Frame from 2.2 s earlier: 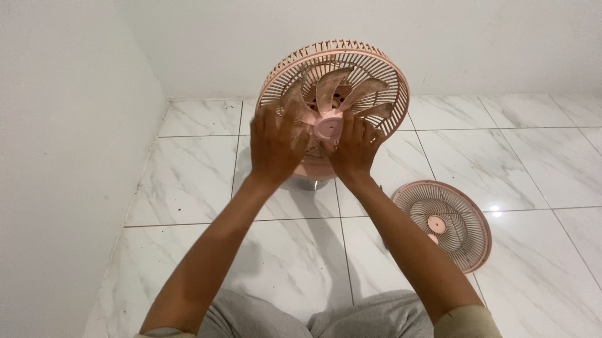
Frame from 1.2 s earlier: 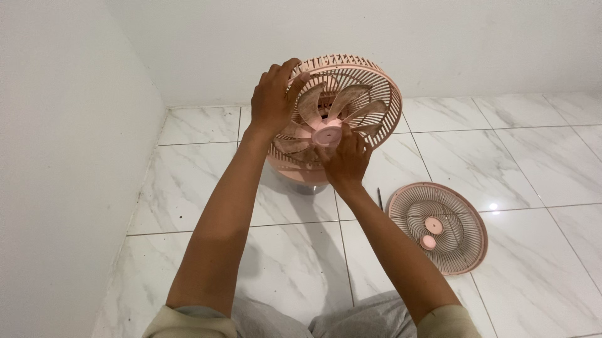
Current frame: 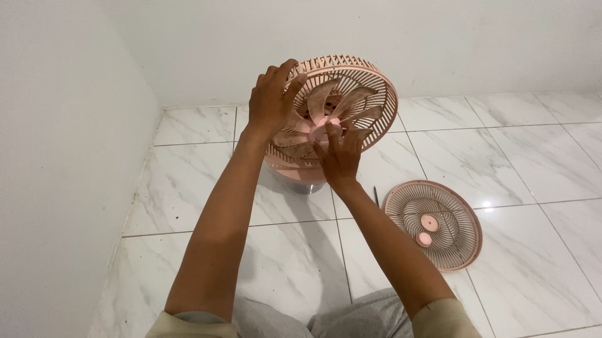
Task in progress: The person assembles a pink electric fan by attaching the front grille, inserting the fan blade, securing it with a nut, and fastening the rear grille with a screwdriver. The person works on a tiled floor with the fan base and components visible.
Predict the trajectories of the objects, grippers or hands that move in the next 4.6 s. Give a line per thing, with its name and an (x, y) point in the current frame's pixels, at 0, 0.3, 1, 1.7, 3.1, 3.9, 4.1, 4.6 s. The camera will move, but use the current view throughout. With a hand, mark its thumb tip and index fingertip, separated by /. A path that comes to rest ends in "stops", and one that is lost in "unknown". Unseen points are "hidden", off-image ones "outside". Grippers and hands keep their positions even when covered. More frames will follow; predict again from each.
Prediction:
right hand: (314, 145)/(329, 123) (313, 144)/(332, 122) (309, 139)/(339, 122) (312, 132)/(347, 126) (310, 133)/(343, 120) (312, 140)/(336, 116) (314, 142)/(333, 115) (311, 135)/(340, 115)

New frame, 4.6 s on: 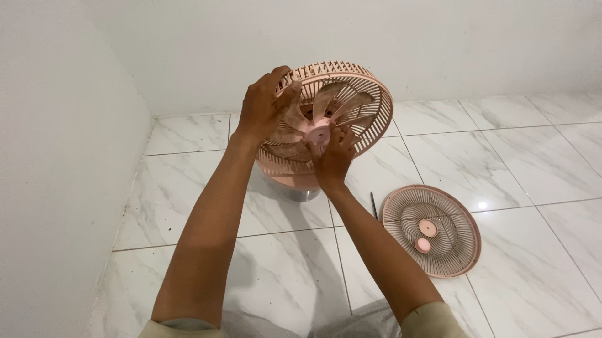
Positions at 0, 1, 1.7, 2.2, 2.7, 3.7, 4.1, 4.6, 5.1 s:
right hand: (303, 142)/(332, 121) (305, 135)/(338, 124) (305, 142)/(331, 119) (306, 135)/(335, 121) (308, 142)/(318, 120) (303, 134)/(334, 120) (303, 133)/(335, 120) (301, 130)/(332, 125) (302, 127)/(340, 121)

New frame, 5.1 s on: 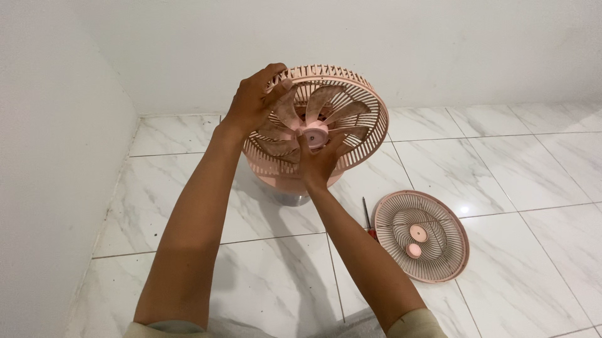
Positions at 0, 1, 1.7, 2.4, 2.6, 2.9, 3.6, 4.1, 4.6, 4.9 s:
left hand: (292, 82)/(287, 72) (295, 84)/(287, 72) (297, 84)/(288, 73) (289, 103)/(278, 71) (298, 133)/(287, 99) (317, 179)/(317, 148) (358, 214)/(361, 191) (392, 238)/(390, 223) (401, 259)/(399, 252) (405, 259)/(401, 254)
right hand: (298, 132)/(336, 127) (295, 138)/(326, 122) (301, 128)/(334, 123) (331, 156)/(358, 135) (335, 163)/(364, 139) (348, 179)/(372, 151) (388, 206)/(411, 181) (419, 241)/(434, 225) (408, 261)/(423, 248) (407, 262)/(417, 252)

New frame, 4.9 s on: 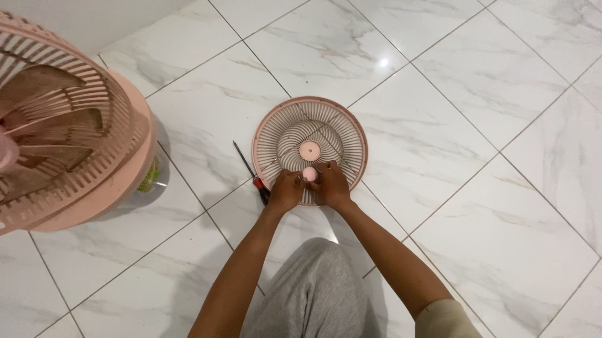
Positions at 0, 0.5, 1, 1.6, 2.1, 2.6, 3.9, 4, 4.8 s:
small pink blade nut: (309, 174) (309, 172) (288, 174) (211, 190) (85, 239) (5, 281) outside outside outside
left hand: (304, 180)/(301, 174) (302, 175)/(300, 171) (284, 175)/(280, 167) (215, 179)/(210, 166) (103, 222)/(105, 201) (30, 256)/(42, 233) outside outside outside
right hand: (308, 183)/(315, 166) (306, 181)/(312, 166) (294, 174)/(291, 159) (227, 183)/(229, 162) (124, 211)/(129, 184) (59, 240)/(70, 211) outside/(0, 145) outside outside

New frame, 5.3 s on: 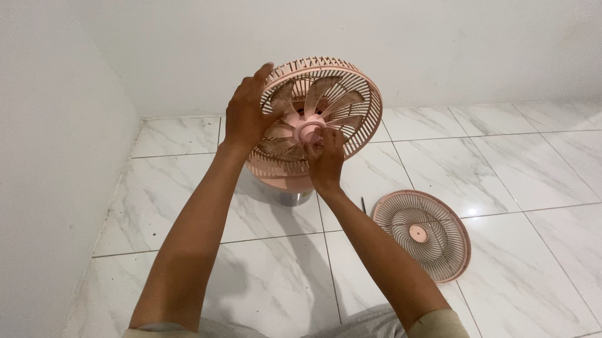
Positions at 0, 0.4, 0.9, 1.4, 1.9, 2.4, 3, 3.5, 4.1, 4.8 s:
right hand: (304, 143)/(316, 130) (305, 134)/(321, 133) (308, 134)/(319, 135) (313, 128)/(322, 126) (307, 138)/(316, 124) (311, 129)/(324, 127) stops

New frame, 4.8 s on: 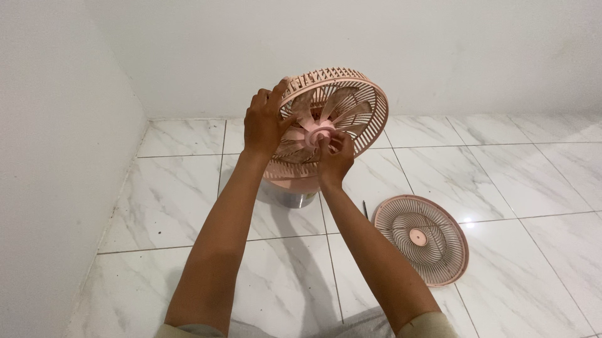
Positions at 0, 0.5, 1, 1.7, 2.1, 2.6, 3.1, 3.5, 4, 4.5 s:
right hand: (321, 134)/(330, 134) (316, 143)/(330, 132) (323, 136)/(330, 139) (321, 137)/(332, 130) (314, 141)/(331, 136) (324, 134)/(331, 142) (318, 137)/(332, 138) (319, 136)/(331, 134) (315, 141)/(326, 135) (312, 143)/(325, 134)

